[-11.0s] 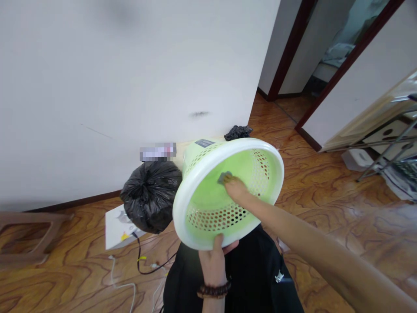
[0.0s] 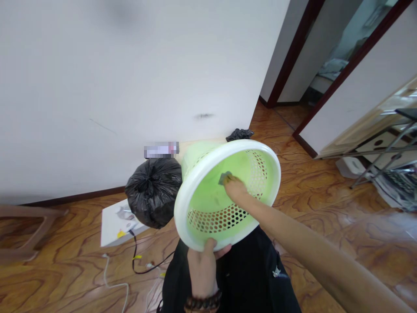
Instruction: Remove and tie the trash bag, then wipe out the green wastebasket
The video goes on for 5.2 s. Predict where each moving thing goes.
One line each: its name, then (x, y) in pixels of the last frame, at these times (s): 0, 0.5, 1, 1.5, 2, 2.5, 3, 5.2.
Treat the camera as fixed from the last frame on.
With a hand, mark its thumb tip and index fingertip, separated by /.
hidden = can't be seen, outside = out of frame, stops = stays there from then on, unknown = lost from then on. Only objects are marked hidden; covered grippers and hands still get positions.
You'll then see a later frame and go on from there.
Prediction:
green plastic wastebasket: (226, 193) (236, 193) (229, 196) (232, 197) (225, 187) (225, 180) (224, 183) (237, 189)
small gray cleaning cloth: (225, 178) (222, 183) (218, 188) (221, 187) (214, 184) (224, 170) (223, 172) hidden
left hand: (217, 237)/(208, 225) (220, 232)/(211, 223) (216, 240)/(201, 222) (216, 240)/(207, 225) (210, 231)/(200, 218) (209, 222)/(203, 214) (212, 219)/(204, 213) (203, 220)/(197, 216)
right hand: (228, 186)/(223, 182) (217, 197)/(213, 191) (224, 197)/(219, 192) (225, 198)/(220, 190) (217, 196)/(213, 192) (219, 180)/(217, 179) (219, 182)/(216, 183) (212, 192)/(207, 190)

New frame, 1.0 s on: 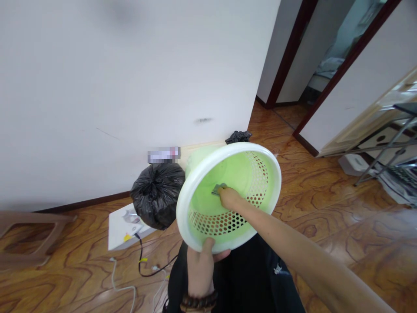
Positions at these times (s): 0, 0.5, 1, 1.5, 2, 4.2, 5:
green plastic wastebasket: (227, 196) (230, 196) (224, 187) (224, 181) (223, 183) (234, 188) (221, 187)
small gray cleaning cloth: (218, 189) (221, 188) (214, 185) (223, 171) (222, 173) hidden hidden
left hand: (216, 237)/(201, 221) (216, 237)/(207, 224) (210, 228)/(200, 217) (209, 221)/(203, 213) (211, 217)/(204, 212) (202, 218)/(198, 215) (213, 227)/(204, 221)
right hand: (224, 197)/(219, 192) (225, 198)/(220, 191) (217, 197)/(213, 193) (219, 181)/(217, 181) (219, 183)/(216, 184) (213, 193)/(207, 191) unknown

